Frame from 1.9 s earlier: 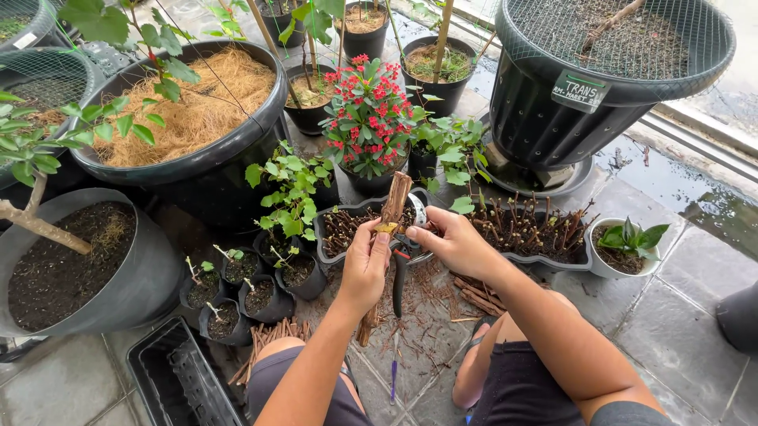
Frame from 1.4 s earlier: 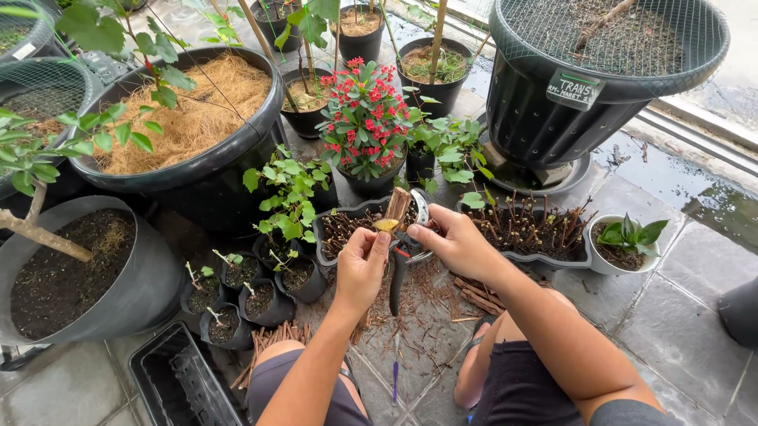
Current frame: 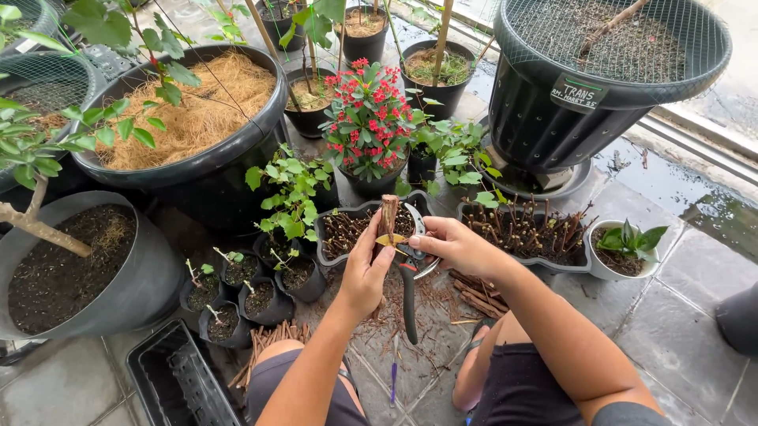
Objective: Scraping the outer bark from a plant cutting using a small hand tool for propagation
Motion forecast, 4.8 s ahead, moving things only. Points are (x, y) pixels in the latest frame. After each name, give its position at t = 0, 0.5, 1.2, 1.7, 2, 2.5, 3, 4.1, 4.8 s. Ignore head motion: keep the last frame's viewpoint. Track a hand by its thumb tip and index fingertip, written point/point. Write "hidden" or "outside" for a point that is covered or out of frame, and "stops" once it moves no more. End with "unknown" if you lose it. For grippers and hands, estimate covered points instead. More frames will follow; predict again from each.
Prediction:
thick brown woody cutting: (384, 237) (383, 239) (377, 240) (376, 261) (385, 258) (385, 286) (384, 263) (403, 259) (339, 234)
pruning shears with gray handles: (409, 254) (409, 248) (406, 245) (442, 200) (427, 204) (408, 217) (410, 220) (437, 192) (419, 201)
left hand: (387, 248)/(379, 211) (395, 243)/(384, 220) (396, 234)/(384, 257) (376, 236)/(379, 220) (382, 236)/(380, 225) (394, 233)/(401, 246) (391, 235)/(392, 239) (408, 262)/(411, 251) (327, 218)/(331, 216)
right hand: (410, 240)/(419, 249) (413, 232)/(418, 238) (408, 232)/(417, 238) (443, 184)/(444, 190) (419, 217)/(428, 202) (394, 235)/(403, 211) (391, 236)/(405, 208) (421, 211)/(439, 180) (424, 209)/(425, 193)

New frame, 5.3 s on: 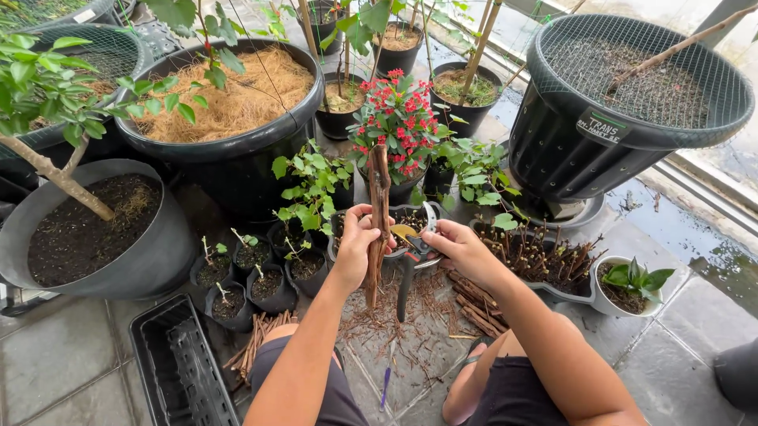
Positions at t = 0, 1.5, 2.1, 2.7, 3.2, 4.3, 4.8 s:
thick brown woody cutting: (379, 219) (390, 233) (393, 230) (391, 230) (391, 236) stops
left hand: (377, 230)/(371, 211) (402, 233)/(407, 223) (410, 230)/(407, 241) (401, 234)/(405, 233) (415, 234)/(401, 257) (409, 234)/(404, 221) (406, 234)/(404, 223)

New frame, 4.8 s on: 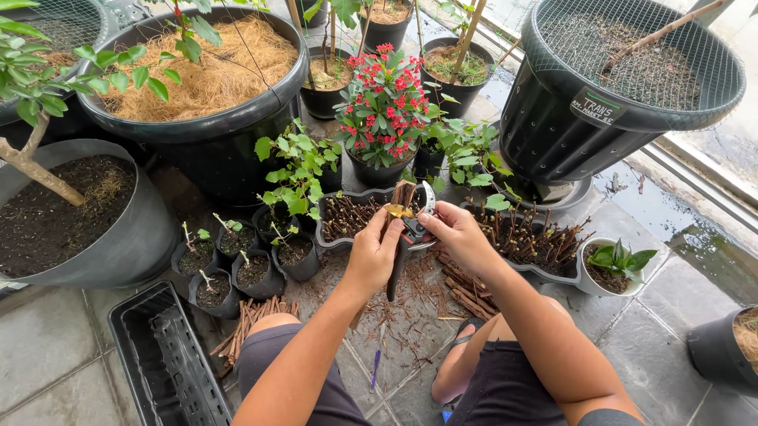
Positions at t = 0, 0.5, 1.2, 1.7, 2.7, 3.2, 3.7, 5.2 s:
thick brown woody cutting: (390, 220) (392, 217) (392, 219) (392, 218) (384, 221) (380, 218) (366, 211) (303, 164)
pruning shears with gray handles: (412, 230) (414, 231) (418, 233) (418, 233) (419, 227) (420, 220) (426, 217) (418, 227)
left hand: (399, 218)/(397, 206) (398, 219)/(396, 203) (399, 219)/(395, 202) (401, 220)/(394, 202) (401, 215)/(388, 233) (398, 208)/(381, 237) (370, 217)/(374, 213) (347, 198)/(337, 175)
right hand: (418, 214)/(415, 217) (422, 213)/(419, 217) (425, 216)/(421, 216) (425, 216)/(420, 216) (427, 214)/(425, 217) (436, 206)/(431, 209) (437, 203)/(433, 206) (427, 212)/(421, 217)

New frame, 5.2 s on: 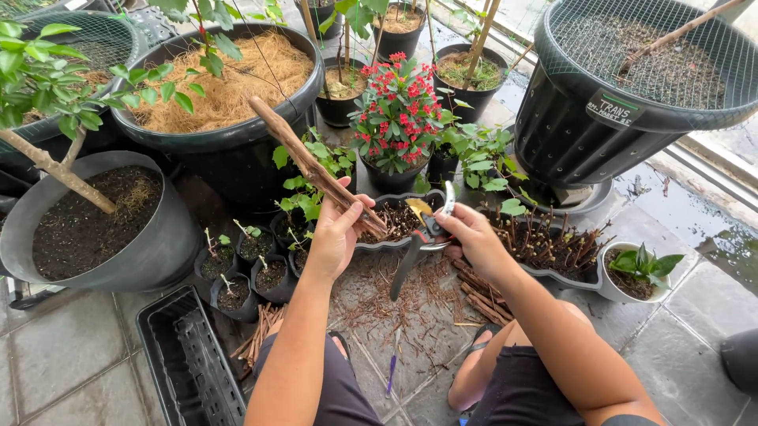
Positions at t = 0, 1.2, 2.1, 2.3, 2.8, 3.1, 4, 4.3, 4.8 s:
thick brown woody cutting: (317, 172) (320, 176) (302, 186) (295, 187) (294, 187) (294, 188) (285, 189) (286, 189) (292, 190)
pruning shears with gray handles: (430, 231) (417, 250) (412, 247) (411, 251) (411, 247) (410, 248) (413, 250) (412, 252) (412, 239)
left hand: (360, 204)/(350, 181) (393, 228)/(371, 199) (366, 215)/(348, 194) (364, 216)/(350, 197) (350, 204)/(351, 201) (346, 202)/(350, 201) (339, 200)/(339, 199) stops
right hand: (439, 216)/(433, 221) (416, 237)/(413, 244) (413, 232)/(411, 241) (413, 236)/(410, 243) (413, 236)/(410, 244) (414, 234)/(415, 243) (414, 236)/(413, 245) (414, 237)/(412, 244) (421, 228)/(426, 237)

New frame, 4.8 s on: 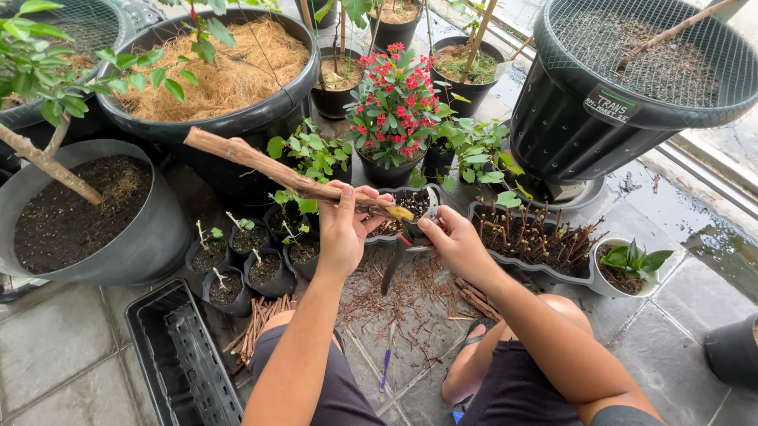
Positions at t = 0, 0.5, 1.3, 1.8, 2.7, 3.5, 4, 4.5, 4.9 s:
thick brown woody cutting: (294, 180) (301, 179) (305, 189) (301, 190) (309, 187) (314, 187) (304, 184) (313, 180) (321, 172)
pruning shears with gray handles: (413, 232) (410, 244) (405, 244) (403, 232) (401, 246) (404, 242) (406, 241) (406, 246) (411, 249)
left hand: (345, 189)/(346, 188) (356, 194)/(355, 193) (361, 197)/(362, 198) (349, 192)/(350, 195) (351, 197)/(364, 198) (352, 199)/(368, 199) (340, 193)/(356, 191) (352, 196)/(365, 192) (360, 198)/(372, 196)
right hand: (423, 221)/(427, 231) (413, 231)/(410, 239) (413, 229)/(413, 240) (414, 218)/(412, 228) (406, 228)/(406, 242) (410, 223)/(411, 235) (412, 225)/(411, 236) (412, 230)/(411, 241) (414, 231)/(413, 241)

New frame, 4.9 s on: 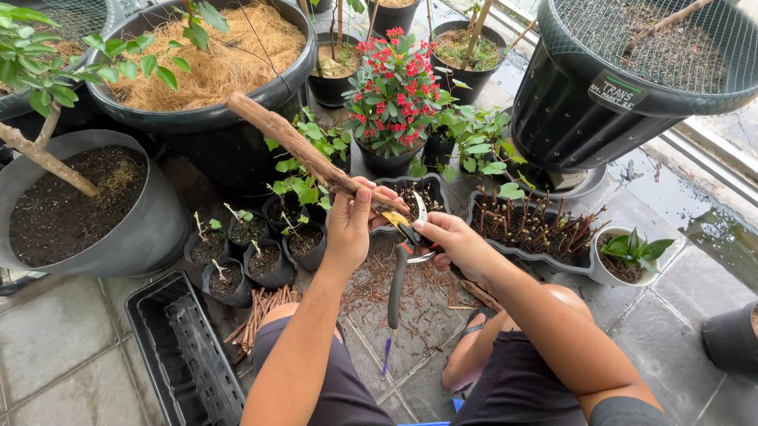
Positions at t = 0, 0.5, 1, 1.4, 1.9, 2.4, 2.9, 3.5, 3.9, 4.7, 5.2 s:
thick brown woody cutting: (319, 162) (316, 163) (313, 171) (311, 181) (308, 183) (312, 184) (336, 188) (350, 194) (371, 208) (378, 192) (380, 195)
pruning shears with gray handles: (411, 240) (411, 239) (410, 230) (408, 222) (407, 233) (409, 227) (440, 213) (445, 206) (441, 210) (413, 233) (410, 232)
left hand: (359, 189)/(371, 186) (356, 188)/(371, 184) (355, 186)/(370, 185) (349, 185)/(362, 182) (355, 191)/(366, 183) (357, 191)/(371, 184) (366, 186)/(382, 182) (384, 192)/(397, 180) (389, 198)/(382, 185) (359, 188)/(372, 179) (373, 204)/(384, 186)
right hand: (415, 221)/(414, 232) (415, 222)/(414, 231) (414, 215)/(418, 224) (417, 207)/(418, 214) (414, 218)/(412, 229) (419, 214)/(424, 226) (453, 188)/(440, 183) (454, 183)/(447, 177) (445, 197)/(442, 185) (418, 216)/(418, 221) (418, 214)/(429, 216)

